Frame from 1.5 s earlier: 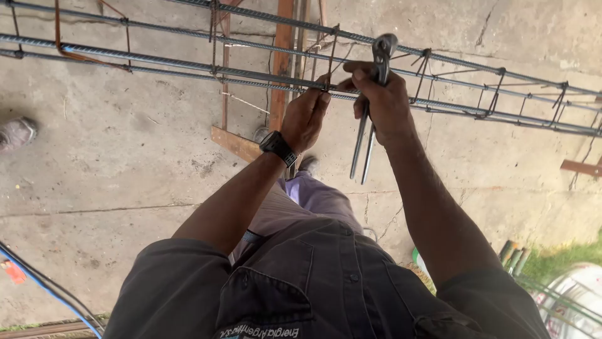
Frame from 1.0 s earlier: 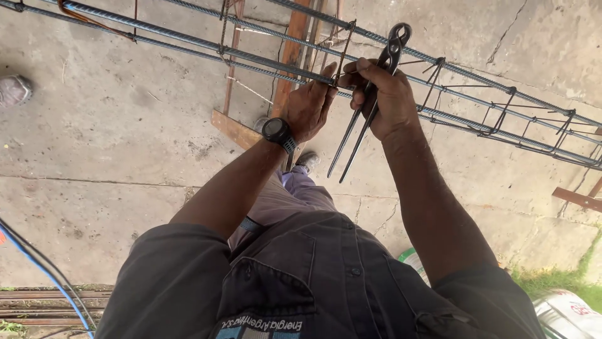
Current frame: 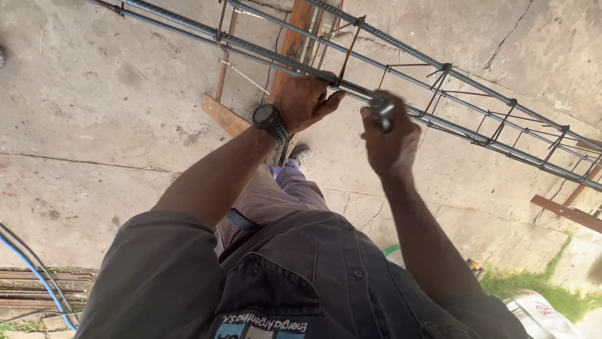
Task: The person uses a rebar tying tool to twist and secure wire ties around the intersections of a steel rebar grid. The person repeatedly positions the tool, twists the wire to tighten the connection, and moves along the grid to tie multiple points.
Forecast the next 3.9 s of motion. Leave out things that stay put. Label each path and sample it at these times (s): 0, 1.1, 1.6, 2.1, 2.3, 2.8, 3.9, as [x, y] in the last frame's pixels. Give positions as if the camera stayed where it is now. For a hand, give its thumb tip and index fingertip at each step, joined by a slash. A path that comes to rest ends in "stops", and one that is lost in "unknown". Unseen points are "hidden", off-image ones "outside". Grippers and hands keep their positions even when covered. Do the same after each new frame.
long steel tying pincers: [384, 117] [356, 114] [353, 114] [353, 111] [353, 113] [356, 116] [337, 179]
folded bundle of tie wire: hidden hidden hidden hidden [285, 191] [313, 192] [315, 183]
left hand: [342, 94]/[332, 87] [341, 87]/[324, 94] [334, 90]/[330, 94] [327, 112]/[324, 121] [339, 111]/[329, 119] [345, 117]/[339, 139] [340, 119]/[340, 134]
right hand: [365, 110]/[375, 94] [355, 79]/[346, 81] [335, 82]/[336, 77] [333, 83]/[341, 94] [335, 85]/[348, 95] [337, 85]/[345, 90] [336, 191]/[331, 177]

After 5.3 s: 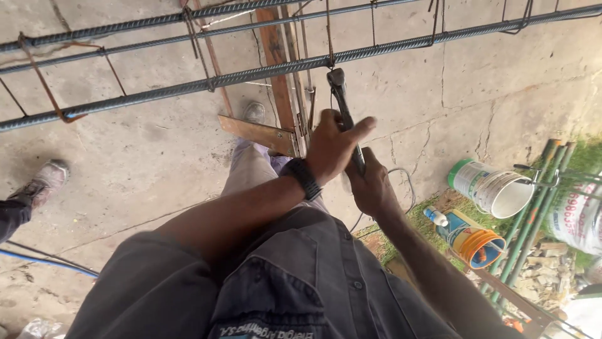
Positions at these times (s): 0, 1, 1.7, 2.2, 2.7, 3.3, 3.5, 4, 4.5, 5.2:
long steel tying pincers: [348, 124] [355, 117] [348, 133] [333, 148] [346, 135] [366, 159] [371, 167] [361, 143] [375, 145] [385, 135]
folded bundle of tie wire: [331, 108] [348, 103] [330, 112] [316, 119] [318, 113] [328, 157] [314, 177] [289, 214] [290, 188] [296, 157]
left hand: [376, 120]/[345, 122] [395, 109]/[365, 120] [372, 123]/[353, 130] [343, 122]/[338, 142] [373, 130]/[355, 148] [336, 138]/[337, 159] [297, 170]/[294, 189] [296, 214]/[299, 225] [299, 190]/[301, 201] [297, 153]/[304, 168]
right hand: [346, 163]/[353, 167] [360, 168]/[368, 173] [341, 190]/[346, 197] [320, 211]/[320, 209] [338, 202]/[359, 197] [364, 194]/[372, 213] [376, 210]/[377, 215] [381, 165]/[378, 169] [390, 166]/[392, 176] [399, 161]/[400, 170]

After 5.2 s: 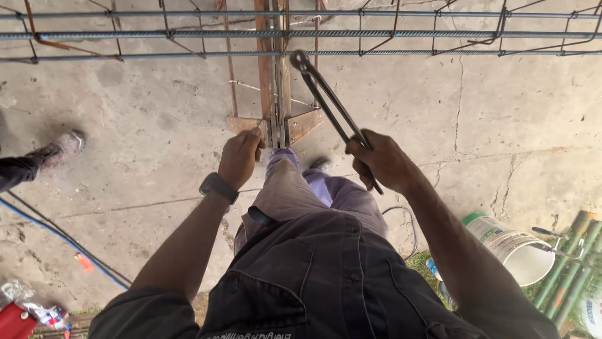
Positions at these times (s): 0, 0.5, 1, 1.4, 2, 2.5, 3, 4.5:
long steel tying pincers: [336, 115] [372, 125] [484, 93] [419, 96] [437, 108] [449, 29] [430, 47] [434, 44]
folded bundle of tie wire: [257, 134] [279, 143] [347, 82] [346, 65] [368, 52] [388, 41] hidden hidden
left hand: [257, 129]/[265, 148] [278, 144]/[288, 157] [354, 93]/[355, 90] [348, 61]/[355, 56] [371, 56]/[379, 44] [391, 48]/[392, 33] [387, 49]/[392, 34] [396, 40]/[385, 60]
right hand: [347, 144]/[350, 156] [391, 151]/[394, 161] [464, 93]/[454, 107] [411, 109]/[413, 107] [416, 99]/[418, 107] outside/[419, 4] [409, 40]/[403, 46] [427, 12]/[402, 21]

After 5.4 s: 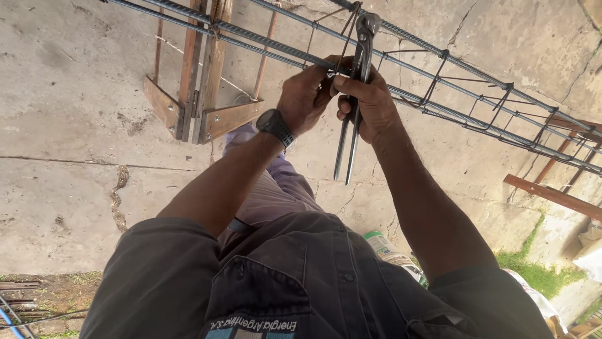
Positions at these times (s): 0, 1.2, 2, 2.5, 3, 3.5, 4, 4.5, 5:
long steel tying pincers: [356, 94] [358, 88] [366, 86] [369, 104] [361, 186] [348, 157] [346, 159] [338, 136] [333, 127]
folded bundle of tie wire: hidden [315, 107] [333, 100] [318, 108] [313, 111] [316, 107] [317, 109] [322, 101] [322, 103]
left hand: [336, 81]/[340, 59] [368, 79]/[351, 89] [352, 79]/[355, 78] [333, 81]/[336, 80] [342, 89]/[338, 83] [340, 90]/[337, 84] [340, 92]/[336, 87] [349, 113]/[336, 101] [365, 114]/[336, 101]
right hand: [336, 81]/[338, 66] [352, 79]/[353, 81] [359, 68]/[357, 75] [362, 77]/[353, 67] [354, 207]/[350, 190] [343, 171]/[338, 152] [343, 168]/[341, 153] [315, 164]/[327, 168] [317, 155]/[325, 156]

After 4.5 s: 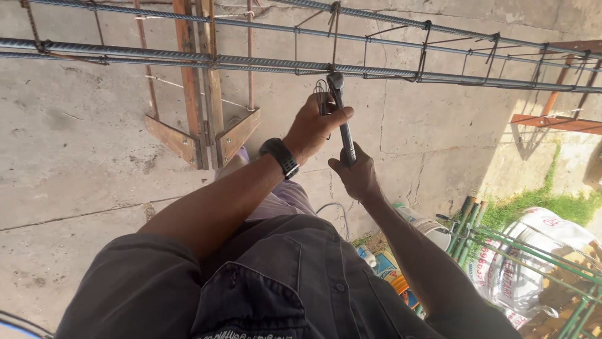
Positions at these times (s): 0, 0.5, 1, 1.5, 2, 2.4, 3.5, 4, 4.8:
long steel tying pincers: [345, 132] [338, 124] [341, 138] [338, 154] [342, 136] [346, 135] [446, 149] [471, 146] [483, 168]
folded bundle of tie wire: [324, 105] [323, 106] [350, 138] [344, 110] [325, 108] [353, 122] [412, 165] [433, 171] [433, 219]
left hand: [351, 110]/[335, 101] [366, 107]/[335, 100] [368, 104]/[351, 118] [364, 115]/[341, 129] [367, 102]/[351, 118] [371, 112]/[358, 114] [436, 175]/[419, 175] [456, 165]/[436, 174] [453, 240]/[446, 230]
right hand: [329, 162]/[341, 163] [328, 153]/[336, 152] [322, 193]/[334, 195] [326, 207]/[329, 207] [339, 177]/[350, 172] [348, 178]/[362, 177] [433, 145]/[424, 137] [458, 148]/[449, 148] [462, 169]/[456, 165]

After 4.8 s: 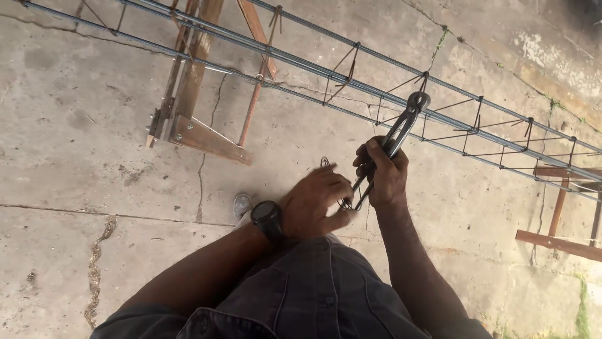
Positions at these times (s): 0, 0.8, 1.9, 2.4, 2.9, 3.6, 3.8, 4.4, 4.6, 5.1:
long steel tying pincers: [391, 146] [390, 163] [363, 135] [361, 91] [398, 110] [376, 80] [366, 89] [403, 114] [423, 146] [466, 131]
folded bundle of tie wire: [336, 186] [325, 183] [300, 131] [298, 116] [322, 89] [346, 80] [352, 86] [368, 101] [373, 106] [384, 117]
left hand: [355, 214]/[350, 203] [314, 188]/[318, 194] [297, 139]/[299, 140] [299, 118]/[299, 121] [317, 94]/[324, 91] [346, 87]/[347, 78] [344, 94]/[344, 87] [305, 96]/[312, 89] [291, 141]/[287, 147] [381, 127]/[386, 119]
right hand: [369, 142]/[368, 144] [383, 145]/[379, 150] [353, 133]/[347, 133] [346, 79]/[344, 88] [385, 107]/[380, 113] [363, 66]/[360, 71] [354, 69]/[352, 78] [397, 100]/[389, 111] [419, 131]/[408, 143] [453, 118]/[445, 121]

